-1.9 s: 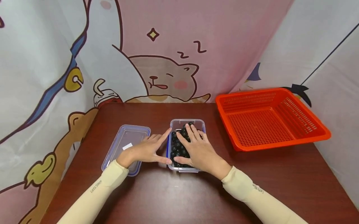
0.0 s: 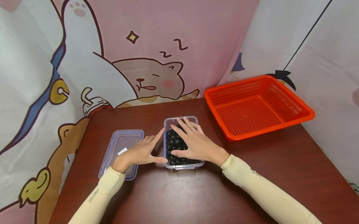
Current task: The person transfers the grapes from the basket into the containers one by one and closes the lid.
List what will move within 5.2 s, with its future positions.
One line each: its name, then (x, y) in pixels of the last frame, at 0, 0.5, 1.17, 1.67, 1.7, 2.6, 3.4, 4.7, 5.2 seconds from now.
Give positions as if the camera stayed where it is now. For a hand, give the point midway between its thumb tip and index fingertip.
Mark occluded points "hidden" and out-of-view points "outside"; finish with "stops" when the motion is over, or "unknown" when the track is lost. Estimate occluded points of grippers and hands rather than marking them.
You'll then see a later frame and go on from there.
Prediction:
left hand: (169, 145) (169, 145) (168, 145) (168, 143) (167, 143) (143, 143) (126, 148) (110, 152) (106, 150)
right hand: (175, 139) (173, 144) (179, 140) (185, 134) (185, 134) (179, 136) (172, 139) (156, 149) (152, 152)

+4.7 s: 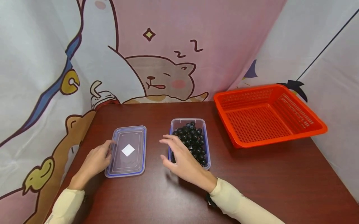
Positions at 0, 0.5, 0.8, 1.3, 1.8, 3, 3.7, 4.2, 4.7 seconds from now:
clear plastic lid with blue rim: (127, 151) (124, 149) (126, 148) (128, 146) (131, 145) (147, 144) (155, 142) (161, 140) (167, 139)
left hand: (116, 148) (111, 146) (112, 145) (114, 140) (118, 139) (134, 137) (142, 135) (147, 133) (153, 133)
right hand: (164, 149) (159, 152) (160, 150) (161, 146) (159, 141) (171, 140) (178, 139) (183, 137) (189, 136)

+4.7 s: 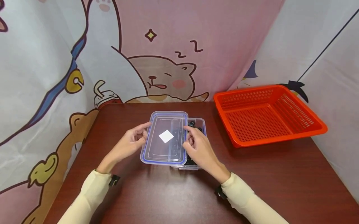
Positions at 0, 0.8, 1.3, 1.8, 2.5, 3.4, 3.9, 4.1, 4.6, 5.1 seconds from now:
clear plastic lid with blue rim: (166, 137) (174, 137) (177, 137) (181, 137) (185, 133) (188, 119) (186, 117) (186, 118) (185, 122) (185, 127)
left hand: (153, 132) (160, 132) (164, 132) (168, 132) (171, 129) (171, 123) stops
right hand: (188, 134) (197, 133) (200, 134) (204, 134) (211, 129) (213, 125) stops

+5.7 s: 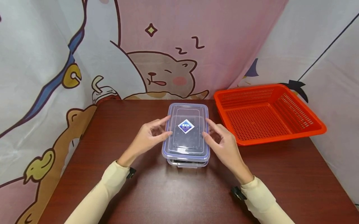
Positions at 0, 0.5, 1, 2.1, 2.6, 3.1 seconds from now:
clear plastic lid with blue rim: (187, 130) (187, 135) (187, 137) stops
left hand: (174, 125) (178, 132) (177, 134) (179, 135) stops
right hand: (208, 126) (206, 132) (205, 132) (206, 136) stops

